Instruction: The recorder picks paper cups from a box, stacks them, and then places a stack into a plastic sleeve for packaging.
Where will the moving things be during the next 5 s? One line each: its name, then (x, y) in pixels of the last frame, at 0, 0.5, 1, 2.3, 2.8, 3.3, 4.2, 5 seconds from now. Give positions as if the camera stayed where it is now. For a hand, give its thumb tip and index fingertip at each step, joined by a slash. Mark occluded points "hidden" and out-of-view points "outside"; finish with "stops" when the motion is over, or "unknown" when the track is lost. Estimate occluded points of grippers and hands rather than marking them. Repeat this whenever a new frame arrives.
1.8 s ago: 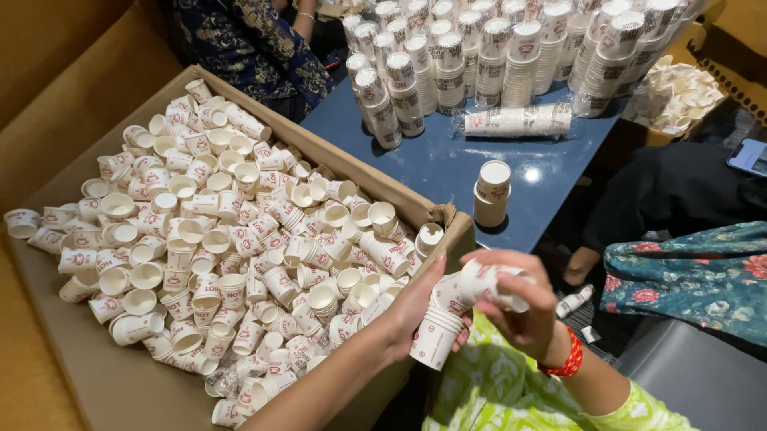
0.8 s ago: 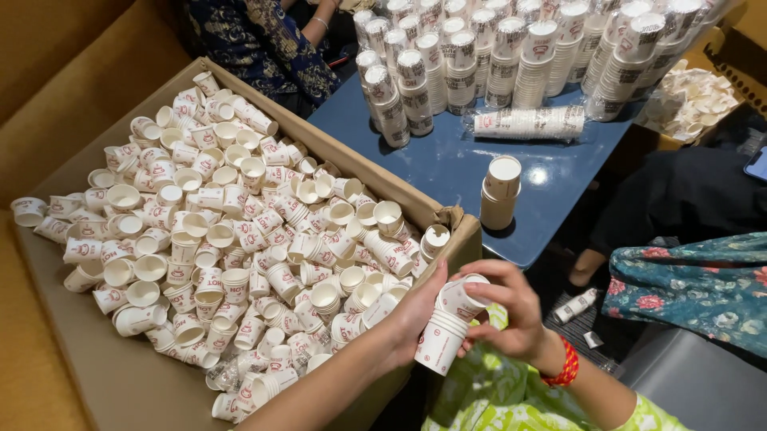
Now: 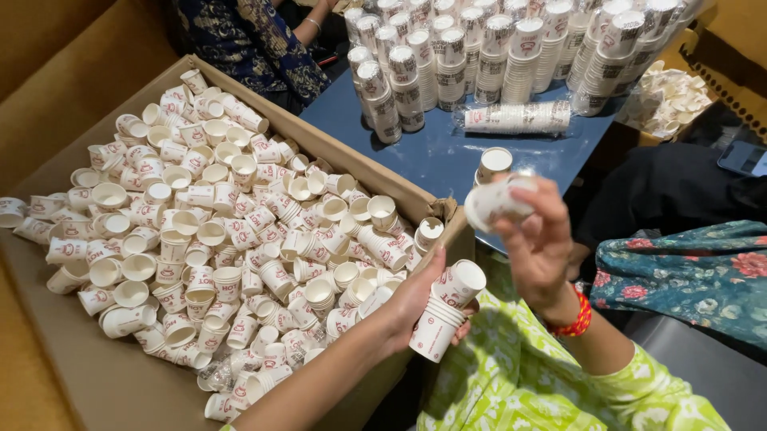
short stack of paper cups: (436, 329) (434, 330) (430, 333) (435, 338) (434, 327) (438, 328) (471, 296) (479, 282)
white printed paper cup: (499, 202) (490, 164) (490, 160) hidden hidden hidden hidden hidden
white printed paper cup: (460, 283) (459, 285) (459, 288) (492, 158) (492, 158) hidden hidden hidden
white printed paper cup: hidden hidden hidden (460, 295) (478, 254) (494, 156) (504, 159) (504, 159)
left hand: (436, 244)/(475, 288) (434, 247)/(469, 291) (434, 247)/(468, 293) (441, 252)/(469, 296) (425, 245)/(470, 290) (430, 247)/(471, 292) (432, 256)/(473, 273) (451, 261)/(468, 262)
right hand: (497, 228)/(511, 192) (478, 192)/(489, 156) (456, 316)/(459, 271) (497, 223)/(519, 185) (484, 269)/(488, 241) (472, 175)/(487, 149) (459, 325)/(458, 316) (470, 307)/(491, 300)

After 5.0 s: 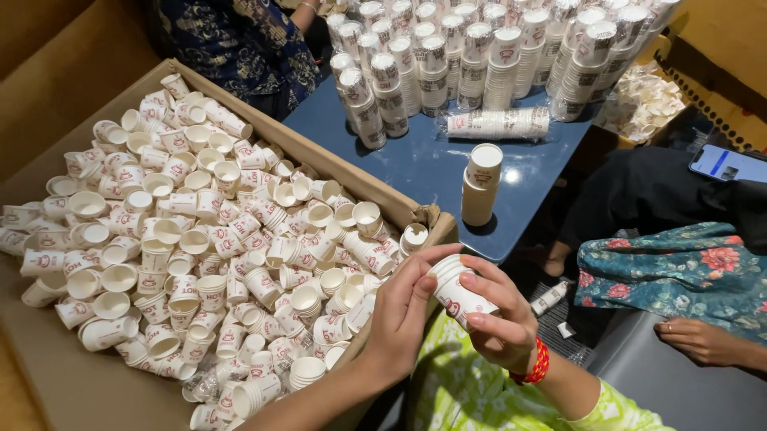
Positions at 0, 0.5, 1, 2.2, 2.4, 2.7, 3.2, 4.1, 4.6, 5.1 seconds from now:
short stack of paper cups: (461, 291) (411, 260) hidden hidden hidden hidden hidden hidden hidden hidden
tall stack of paper cups: (481, 189) (481, 189) (481, 189) (481, 189) (481, 189) (481, 189) (481, 189) (481, 189) (485, 184) (497, 199)
clear plastic sleeve: hidden hidden hidden hidden (204, 325) (168, 258) (459, 216) (532, 302) (612, 340) (585, 383)
left hand: (432, 271)/(450, 270) (376, 250)/(391, 244) (394, 274)/(389, 259) (217, 356)/(206, 343) (196, 324)/(187, 311) (190, 260)/(161, 250) (499, 324)/(537, 294) (513, 299)/(515, 257) (522, 211)/(462, 179) (576, 286)/(573, 269)
right hand: (453, 316)/(474, 309) (428, 295)/(443, 277) (410, 294)/(411, 258) (420, 270)/(420, 240) (422, 274)/(421, 245) (425, 277)/(422, 248) (568, 233)/(510, 206) (579, 258)/(570, 255) (681, 292)/(666, 287) (637, 317)/(630, 313)

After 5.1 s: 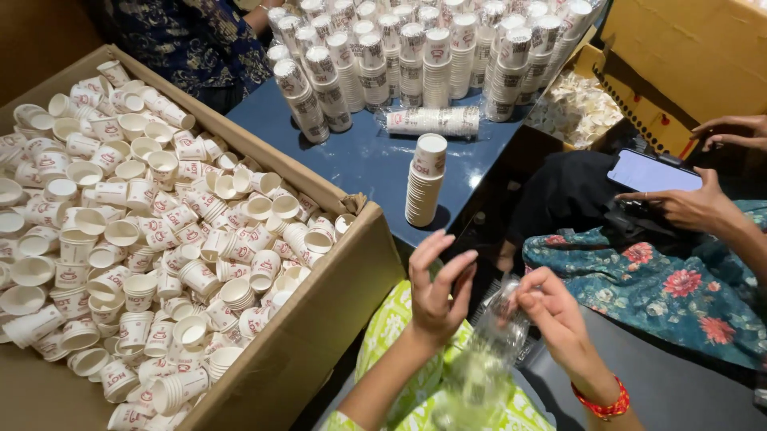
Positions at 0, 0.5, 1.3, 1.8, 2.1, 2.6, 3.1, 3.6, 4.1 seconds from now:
tall stack of paper cups: (425, 182) (425, 182) (425, 182) (425, 182) (425, 182) (425, 182) (425, 182) (424, 202) (455, 295)
clear plastic sleeve: (485, 353) (446, 305) (529, 307) (506, 255) (524, 224) (434, 258) (417, 142) (424, 183) (461, 303)
left hand: (472, 261)/(464, 244) (426, 251)/(410, 227) (431, 246)/(430, 244) (415, 209)/(419, 206) (382, 165)/(396, 168) (391, 172)/(397, 173) (403, 180)/(397, 181) (406, 230)/(403, 228) (411, 250)/(413, 249)
right hand: (531, 293)/(527, 289) (457, 230)/(458, 230) (466, 198)/(465, 192) (436, 202)/(433, 175) (431, 186)/(437, 142) (455, 169)/(437, 148) (436, 164)/(440, 152) (438, 214)/(435, 206) (437, 246)/(437, 240)

